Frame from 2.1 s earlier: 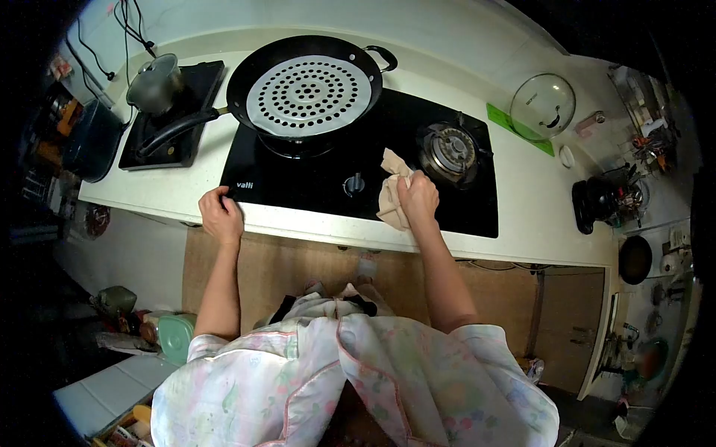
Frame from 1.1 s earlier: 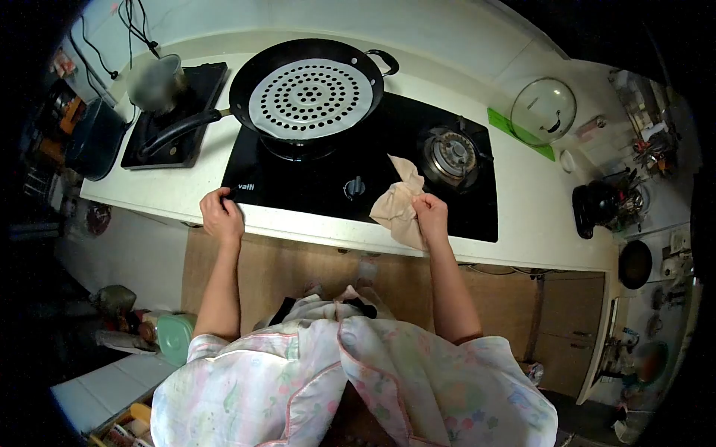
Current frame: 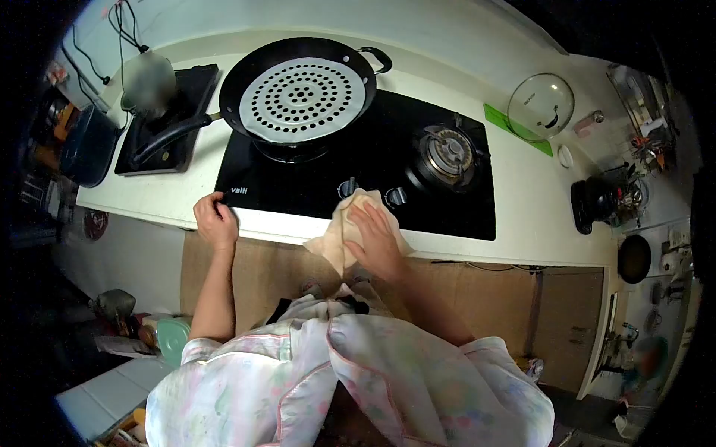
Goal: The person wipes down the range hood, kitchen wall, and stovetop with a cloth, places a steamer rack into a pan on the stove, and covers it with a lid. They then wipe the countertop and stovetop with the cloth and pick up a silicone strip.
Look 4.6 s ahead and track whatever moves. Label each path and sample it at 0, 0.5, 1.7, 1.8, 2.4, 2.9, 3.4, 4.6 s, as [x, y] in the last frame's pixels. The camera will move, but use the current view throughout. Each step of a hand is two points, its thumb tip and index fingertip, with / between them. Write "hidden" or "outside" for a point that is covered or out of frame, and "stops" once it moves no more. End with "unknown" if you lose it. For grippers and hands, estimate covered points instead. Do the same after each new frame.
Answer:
beige cleaning cloth: [349, 231] [432, 233] [416, 234] [416, 230] [417, 216] [377, 164] [364, 168] [310, 229]
right hand: [352, 243]/[354, 216] [441, 228]/[447, 220] [414, 238]/[421, 224] [417, 233]/[424, 218] [416, 207]/[407, 187] [375, 153]/[359, 141] [362, 170]/[365, 146] [312, 231]/[301, 211]

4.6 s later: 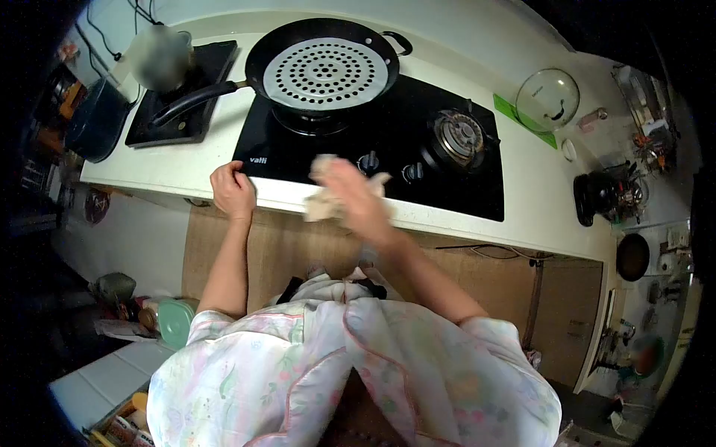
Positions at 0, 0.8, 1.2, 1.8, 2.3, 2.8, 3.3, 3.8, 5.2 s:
beige cleaning cloth: [336, 194] [473, 230] [383, 207] [240, 187] [278, 193] [448, 228] [466, 196] [506, 178] [495, 128]
left hand: [237, 173]/[238, 165] [237, 173]/[238, 164] [224, 175]/[226, 167] [226, 233]/[225, 227] [220, 221]/[219, 216] [310, 180]/[317, 177] [353, 186]/[361, 180] [357, 180]/[361, 174] [641, 198]/[641, 191]
right hand: [336, 197]/[328, 176] [477, 236]/[469, 219] [391, 224]/[379, 206] [231, 199]/[227, 180] [286, 205]/[274, 189] [457, 221]/[454, 212] [446, 202]/[448, 180] [497, 178]/[501, 159] [497, 136]/[490, 122]

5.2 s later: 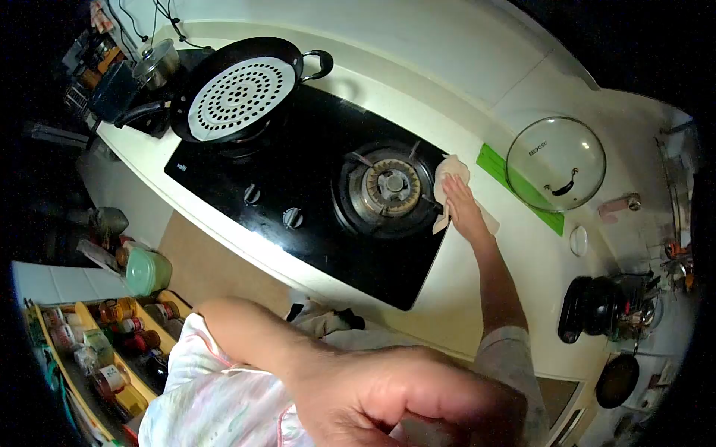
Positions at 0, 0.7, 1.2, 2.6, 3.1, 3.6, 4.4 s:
beige cleaning cloth: [453, 188] [381, 118] [413, 123] [477, 188] [470, 250] [416, 319] [452, 349]
left hand: outside [553, 318]/[586, 283] [564, 303]/[590, 282] [331, 251]/[330, 251] [306, 244]/[303, 242] [293, 241]/[291, 239] [284, 237]/[283, 234]
right hand: [453, 200]/[448, 179] [374, 120]/[363, 107] [404, 128]/[404, 107] [478, 189]/[471, 173] [446, 268]/[438, 266] [389, 329]/[382, 321] [435, 350]/[430, 339]

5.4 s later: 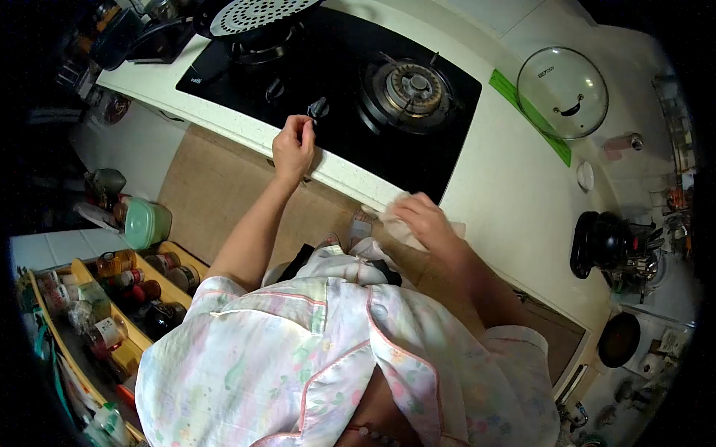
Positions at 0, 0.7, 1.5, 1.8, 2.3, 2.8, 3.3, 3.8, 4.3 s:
beige cleaning cloth: [409, 226] [401, 197] [199, 100] [197, 101] [339, 171] [479, 203] [493, 109] [544, 163] [519, 212]
left hand: [310, 121]/[309, 120] [237, 170]/[241, 170] [237, 276]/[241, 276] [243, 288]/[247, 289] [241, 210]/[244, 212] [419, 188]/[420, 183] [401, 185]/[404, 180] [409, 181]/[408, 180] [499, 160]/[499, 155]
right hand: [407, 220]/[398, 211] [395, 232]/[377, 209] [179, 119]/[165, 111] [177, 116]/[162, 106] [326, 184]/[305, 161] [467, 212]/[466, 185] [486, 101]/[491, 86] [545, 161]/[556, 151] [517, 210]/[532, 199]

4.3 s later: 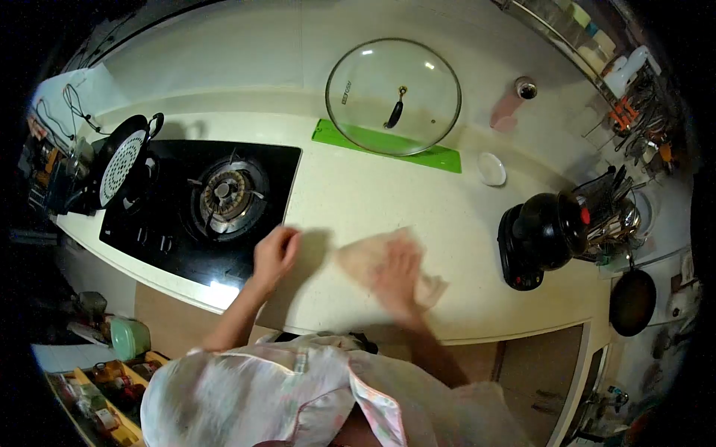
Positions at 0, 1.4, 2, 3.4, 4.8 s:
beige cleaning cloth: [384, 265] [386, 280] [371, 274] [382, 273] [128, 242]
large glass lid with black handle: [393, 96] [170, 148] [120, 157] stops
left hand: [295, 236]/[295, 230] [135, 113]/[139, 122] [101, 131]/[102, 137] [94, 140]/[90, 143] [150, 344]/[150, 341]
right hand: [378, 264]/[398, 243] [381, 281]/[391, 259] [373, 278]/[381, 258] [378, 274]/[391, 253] [119, 251]/[117, 229]

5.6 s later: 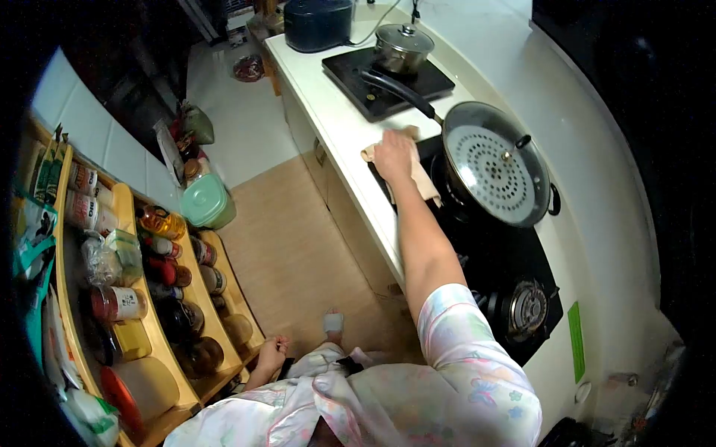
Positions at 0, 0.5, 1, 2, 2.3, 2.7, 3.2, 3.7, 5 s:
beige cleaning cloth: [405, 163] [399, 215] [416, 263] [376, 190] [381, 235] [459, 358] [502, 432] [543, 438] [565, 346]
left hand: [284, 344]/[285, 341] [302, 328]/[303, 325] [313, 324]/[315, 321] [302, 314]/[303, 312] [317, 315]/[317, 314] [385, 285]/[391, 284] [468, 359]/[474, 360] [513, 397]/[517, 399] [546, 369]/[552, 365]
right hand: [376, 146]/[387, 132] [401, 182]/[399, 170] [415, 275]/[419, 258] [377, 176]/[381, 157] [381, 223]/[372, 207] [448, 362]/[453, 344] [504, 430]/[515, 423] [551, 446]/[553, 440] [559, 337]/[568, 329]

